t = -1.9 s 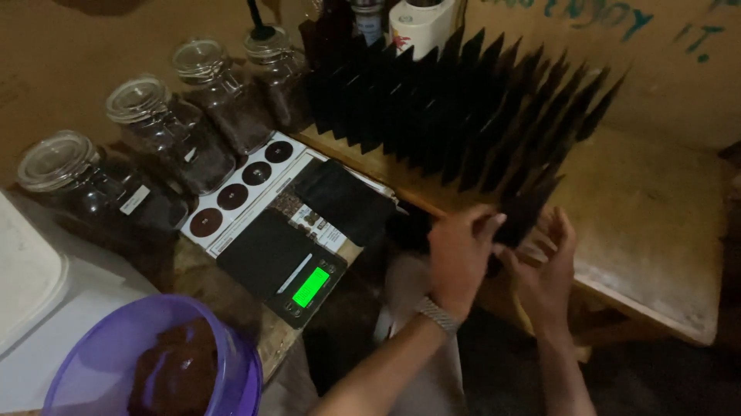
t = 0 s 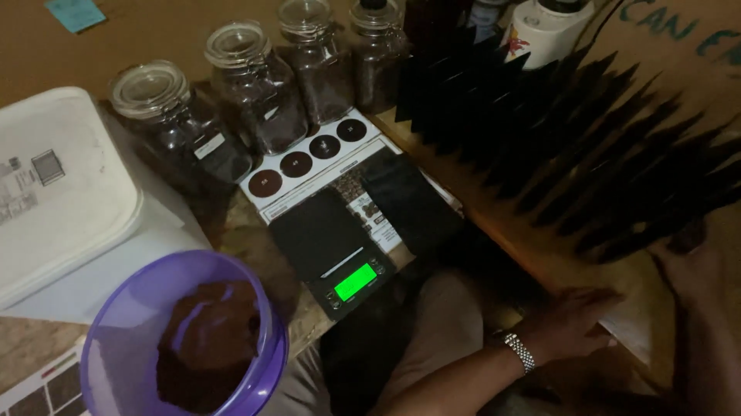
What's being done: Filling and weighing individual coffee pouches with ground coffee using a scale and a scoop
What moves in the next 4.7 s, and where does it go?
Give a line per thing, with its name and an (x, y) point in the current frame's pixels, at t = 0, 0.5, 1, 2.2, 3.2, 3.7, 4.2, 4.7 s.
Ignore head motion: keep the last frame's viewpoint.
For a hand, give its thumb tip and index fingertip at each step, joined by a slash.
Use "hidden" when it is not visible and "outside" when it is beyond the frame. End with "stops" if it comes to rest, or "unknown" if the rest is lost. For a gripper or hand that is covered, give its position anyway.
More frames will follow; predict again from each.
black foil-lined coffee pouch: hidden hidden hidden (365, 219) (371, 317) (382, 324) (392, 335) (397, 337)
left hand: (612, 343)/(624, 297) (570, 338)/(581, 315) (414, 288)/(421, 270) (318, 281)/(326, 259) (335, 298)/(340, 296) (342, 308)/(333, 310) (352, 318)/(337, 331) (345, 317)/(338, 325)

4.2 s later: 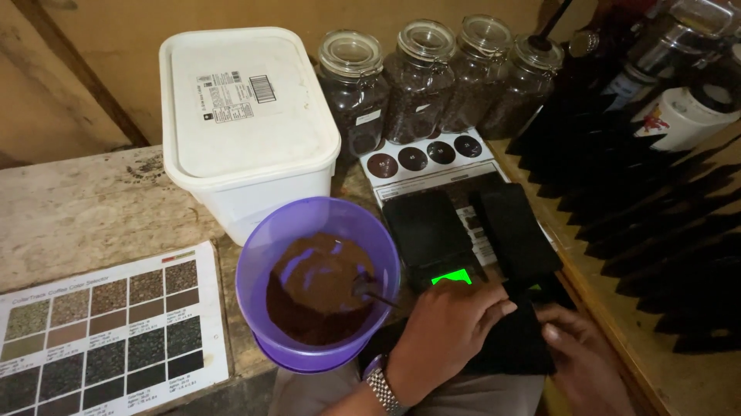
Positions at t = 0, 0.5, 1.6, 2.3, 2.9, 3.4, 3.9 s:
black foil-lined coffee pouch: (509, 339) (511, 342) (547, 257) (529, 321) (521, 321) (533, 318) (522, 316)
left hand: (511, 308)/(489, 315) (508, 304)/(490, 309) (550, 333)/(547, 309) (510, 323)/(521, 286) (509, 273)/(470, 251) (524, 287)/(451, 249) (518, 276)/(439, 253)
right hand: (544, 327)/(530, 316) (549, 323)/(523, 319) (591, 311)/(592, 318) (532, 319)/(529, 313) (524, 307)/(525, 308) (541, 301)/(546, 317) (519, 306)/(524, 296)

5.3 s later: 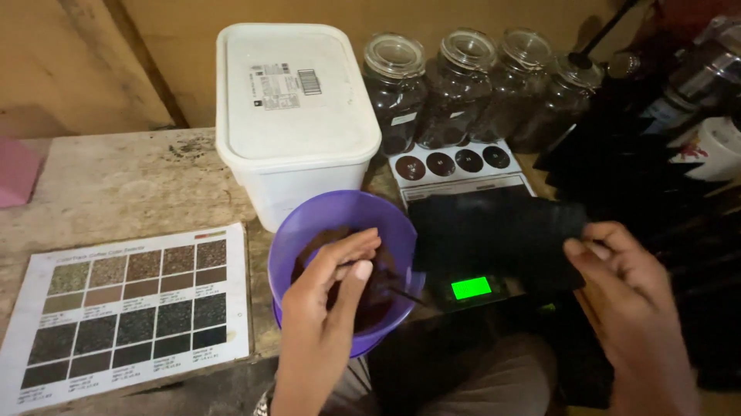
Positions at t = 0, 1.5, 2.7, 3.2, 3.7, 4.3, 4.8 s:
black foil-lined coffee pouch: (500, 240) (398, 274) (355, 245) (302, 231) (265, 232) (251, 235) (245, 246)
dark spoon: (401, 292) (401, 292) (401, 292) (401, 292) (401, 292) (382, 260) (368, 286)
left hand: (366, 265)/(377, 236) (338, 299)/(328, 251) (282, 268)/(281, 289) (309, 271)/(305, 210) (322, 264)/(254, 201) (315, 270)/(253, 211) (308, 286)/(234, 211)
right hand: (572, 246)/(574, 235) (459, 234)/(453, 229) (423, 235)/(438, 246) (367, 303)/(357, 272) (383, 295)/(373, 259) (386, 260)/(392, 269) (386, 277)/(358, 285)

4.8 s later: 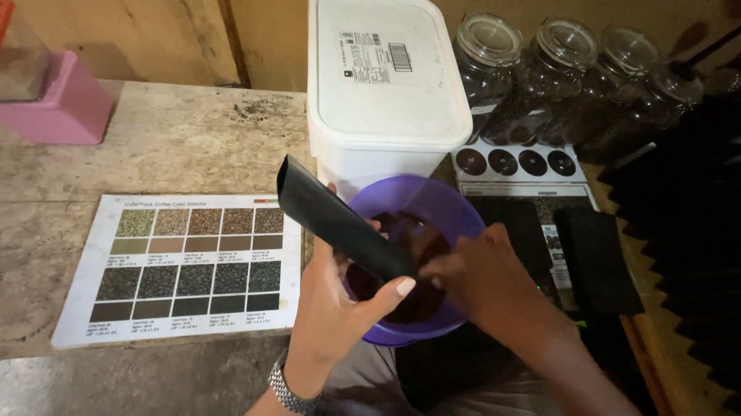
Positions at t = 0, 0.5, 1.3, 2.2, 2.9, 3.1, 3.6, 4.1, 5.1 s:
black foil-lined coffee pouch: (345, 225) (346, 225) (336, 226) (354, 225) (351, 220) (354, 228) (344, 230) (316, 217) (350, 231)
dark spoon: (421, 277) (442, 234) (400, 233) (445, 229) (452, 229) (451, 243) (419, 290) (444, 263) (483, 255)
left hand: (409, 277)/(333, 187) (409, 280)/(346, 195) (401, 278)/(346, 196) (413, 278)/(357, 190) (408, 275)/(356, 192) (411, 286)/(357, 197) (401, 282)/(352, 196) (370, 242)/(334, 193) (394, 232)/(380, 231)
right hand: (454, 274)/(423, 277) (470, 240)/(467, 262) (426, 241)/(410, 240) (470, 230)/(459, 241) (492, 241)/(463, 236) (480, 247)/(465, 253) (433, 281)/(438, 293) (467, 262)/(447, 254) (504, 258)/(486, 247)

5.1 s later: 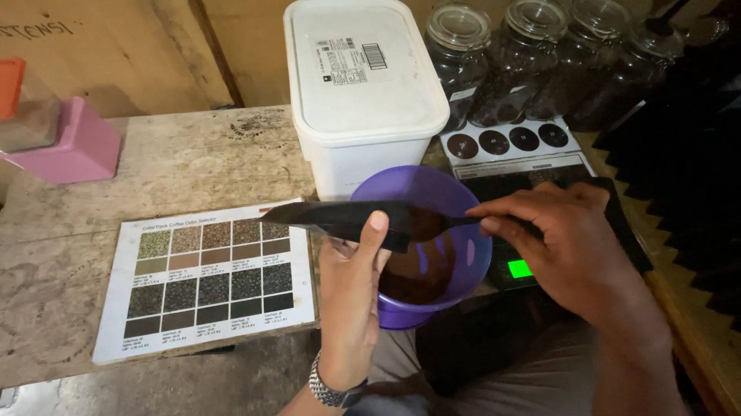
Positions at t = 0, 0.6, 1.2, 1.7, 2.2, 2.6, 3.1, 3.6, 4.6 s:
black foil-lined coffee pouch: (339, 221) (334, 223) (331, 226) (331, 232) (325, 241) (326, 240) (327, 243) (332, 249) (306, 228)
dark spoon: (452, 221) (429, 216) (446, 218) (443, 233) (438, 225) (432, 252) (426, 258) (443, 242) (441, 238)
left hand: (378, 216)/(368, 218) (354, 221)/(363, 209) (346, 222)/(349, 242) (352, 230)/(367, 221) (344, 244)/(353, 227) (345, 247)/(352, 226) (346, 251)/(355, 229) (353, 261)/(357, 230) (346, 225)/(336, 211)
right hand: (485, 227)/(468, 219) (453, 227)/(450, 213) (475, 232)/(471, 220) (476, 245)/(465, 264) (461, 230)/(457, 245) (449, 254)/(439, 267) (448, 264)/(446, 282) (505, 265)/(477, 272) (464, 243)/(455, 239)

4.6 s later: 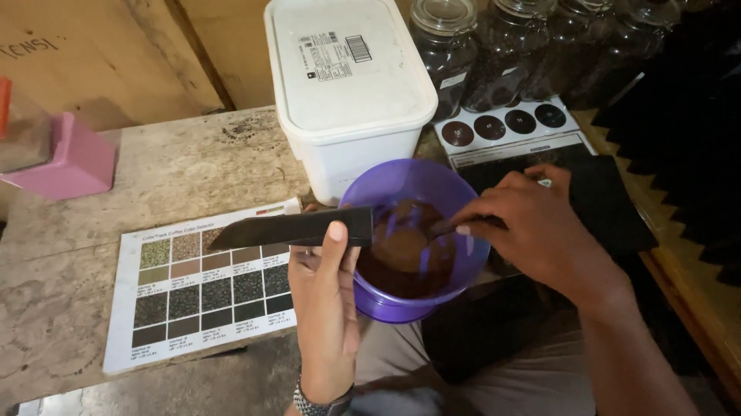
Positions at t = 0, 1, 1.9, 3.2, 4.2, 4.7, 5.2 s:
black foil-lined coffee pouch: (295, 230) (349, 222) (315, 233) (315, 244) (314, 231) (337, 226) (306, 230)
dark spoon: (435, 230) (431, 220) (443, 226) (424, 260) (440, 212) (415, 217) (449, 205)
left hand: (334, 225)/(327, 210) (380, 220)/(370, 197) (335, 233)/(342, 234) (337, 248)/(346, 226) (361, 229)/(331, 206) (363, 222)/(358, 200) (327, 228)/(336, 208)
right hand: (459, 234)/(450, 230) (431, 227)/(428, 217) (470, 229)/(456, 226) (446, 251)/(441, 277) (480, 217)/(464, 202) (434, 229)/(423, 212) (489, 217)/(482, 203)

